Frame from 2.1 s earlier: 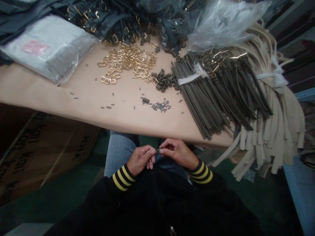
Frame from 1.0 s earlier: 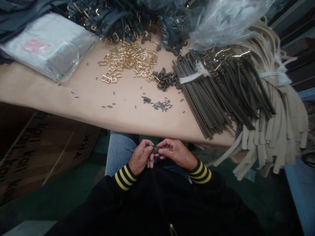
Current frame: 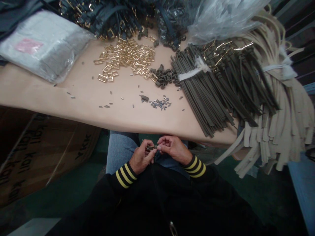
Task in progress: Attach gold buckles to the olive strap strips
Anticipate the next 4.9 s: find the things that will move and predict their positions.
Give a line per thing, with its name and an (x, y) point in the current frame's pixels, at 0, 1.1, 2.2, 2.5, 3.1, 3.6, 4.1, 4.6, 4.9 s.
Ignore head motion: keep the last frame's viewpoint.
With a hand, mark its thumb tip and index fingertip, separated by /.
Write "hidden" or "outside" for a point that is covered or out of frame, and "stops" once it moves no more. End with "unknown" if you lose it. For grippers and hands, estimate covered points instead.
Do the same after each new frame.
olive strap with gold buckle: (157, 147) (156, 146) (170, 150) (178, 150) (169, 159) (166, 159) (196, 135) (243, 98) (245, 93)
left hand: (157, 150)/(154, 148) (155, 149)/(156, 147) (156, 150)/(152, 150) (157, 150)/(152, 149) (166, 159)/(164, 160) (164, 161)/(165, 163) (170, 148)/(170, 154) (169, 114)/(173, 101) (150, 98)/(152, 93)
right hand: (156, 148)/(158, 145) (159, 149)/(158, 146) (185, 151)/(186, 144) (201, 154)/(201, 146) (175, 164)/(175, 169) (169, 163)/(171, 169) (173, 152)/(170, 157) (231, 94)/(224, 101) (254, 53)/(257, 59)

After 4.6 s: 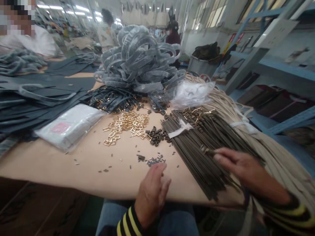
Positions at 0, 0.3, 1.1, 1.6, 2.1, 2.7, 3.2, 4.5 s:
olive strap with gold buckle: (227, 159) (232, 146) (228, 142) stops
olive strap strip: hidden hidden (186, 141) (181, 189) (165, 234) (162, 235) (164, 230) outside
left hand: (165, 180)/(167, 166) (148, 160)/(150, 155) (150, 163)/(151, 159) (157, 179)/(159, 175) (161, 219)/(162, 235) (159, 229)/(163, 227) outside (147, 211)/(147, 214)
right hand: (214, 158)/(212, 163) (222, 118)/(226, 121) (184, 142)/(186, 144) (191, 191)/(197, 196) outside/(166, 235) outside/(164, 234) (164, 230)/(165, 227) (166, 235)/(161, 234)

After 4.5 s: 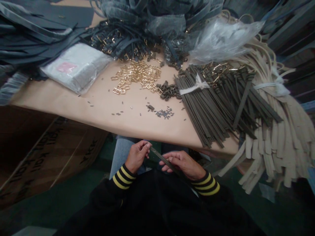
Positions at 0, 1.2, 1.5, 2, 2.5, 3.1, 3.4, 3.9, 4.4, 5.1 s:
olive strap strip: (168, 164) (169, 145) (171, 146) (174, 137) (172, 147) (168, 148) (169, 134) (173, 122) (179, 132) (179, 145)
gold buckle: hidden hidden hidden hidden hidden hidden hidden hidden (172, 138) (168, 146)
olive keeper loop: hidden hidden (162, 88) (162, 119) (164, 142) hidden hidden hidden hidden hidden
left hand: (151, 144)/(151, 147) (160, 94)/(162, 96) (159, 93)/(161, 96) (164, 116)/(160, 121) (165, 144)/(161, 146) (165, 142)/(164, 149) (159, 122)/(159, 126) (157, 89)/(157, 91) (167, 138)/(175, 137) (173, 150)/(171, 150)
right hand: (165, 158)/(161, 159) (163, 142)/(164, 153) (163, 144)/(164, 152) (177, 139)/(178, 151) (172, 149)/(174, 158) (165, 149)/(166, 155) (171, 136)/(171, 145) (173, 125)/(172, 133) (175, 137)/(175, 144) (172, 150)/(171, 150)

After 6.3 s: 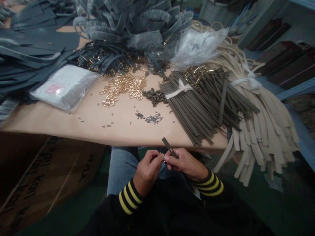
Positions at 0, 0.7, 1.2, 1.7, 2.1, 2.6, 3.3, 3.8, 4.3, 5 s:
olive strap strip: (172, 151) (167, 154) (171, 168) (172, 169) (169, 169) (163, 166) (163, 165) (163, 166) (163, 168) (165, 169)
gold buckle: (162, 155) (162, 162) (160, 160) (161, 164) (167, 169) (166, 167) (166, 167) (167, 166) (165, 168) (169, 168)
left hand: (160, 161)/(166, 158) (162, 159)/(162, 163) (160, 160)/(158, 163) (160, 162)/(158, 165) (166, 168)/(164, 170) (168, 166)/(165, 169) (166, 164)/(162, 165) (162, 167)/(164, 170) (163, 167)/(164, 168) (161, 170)/(170, 166)
right hand: (163, 156)/(169, 168) (168, 156)/(166, 161) (172, 168)/(173, 173) (176, 169)/(177, 173) (170, 170)/(171, 174) (166, 167)/(165, 167) (168, 165)/(166, 167) (163, 167)/(167, 167) (165, 167)/(165, 173) (166, 169)/(169, 173)

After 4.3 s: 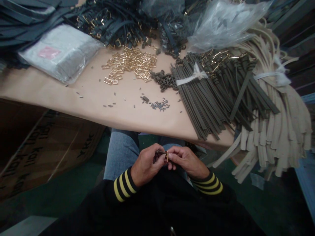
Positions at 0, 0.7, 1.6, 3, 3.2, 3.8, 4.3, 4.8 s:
olive strap strip: (165, 157) (167, 157) (170, 159) (170, 167) (170, 167) (166, 163) (161, 148) (162, 137)
gold buckle: (166, 157) (171, 157) (164, 159) (159, 164) (162, 167) (157, 160) (151, 145) hidden
left hand: (164, 155)/(165, 157) (164, 158)/(173, 156) (168, 160)/(161, 159) (163, 168)/(156, 163) (164, 166)/(157, 160) (163, 161)/(156, 158) (159, 144)/(154, 149) (150, 138)/(147, 145)
right hand: (167, 155)/(166, 161) (167, 158)/(170, 161) (165, 162)/(166, 167) (165, 170)/(164, 169) (166, 171)/(166, 170) (169, 165)/(167, 165) (164, 150)/(158, 149) (161, 89)/(160, 92)

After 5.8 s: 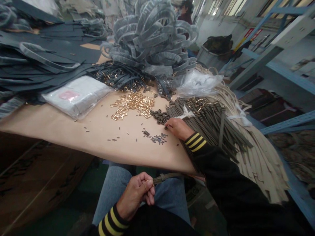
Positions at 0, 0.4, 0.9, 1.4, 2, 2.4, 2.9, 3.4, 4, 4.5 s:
olive strap strip: (168, 176) (168, 175) (166, 179) (168, 190) (166, 191) (167, 193) (169, 197) (170, 196) (168, 197) (170, 199)
gold buckle: hidden hidden (153, 185) (156, 189) (158, 190) (155, 192) (153, 192) (154, 189) (157, 195) (157, 200)
olive keeper loop: hidden (164, 126) (169, 180) (164, 188) (163, 189) hidden hidden hidden hidden hidden
left hand: (155, 179)/(152, 185) (156, 180)/(152, 185) (158, 182)/(154, 186) (163, 190)/(158, 194) (162, 190)/(159, 195) (165, 194)/(158, 194) (163, 189)/(157, 196) (162, 188)/(157, 191) (167, 205)/(166, 196) (167, 208)/(162, 199)
right hand: (168, 125)/(166, 127) (168, 128)/(166, 130) (170, 180)/(165, 182) (168, 190)/(168, 191) (166, 193)/(166, 192) (163, 195)/(164, 194) (164, 200)/(160, 196) (167, 200)/(164, 195) (165, 199)/(168, 204) (169, 201)/(171, 205)

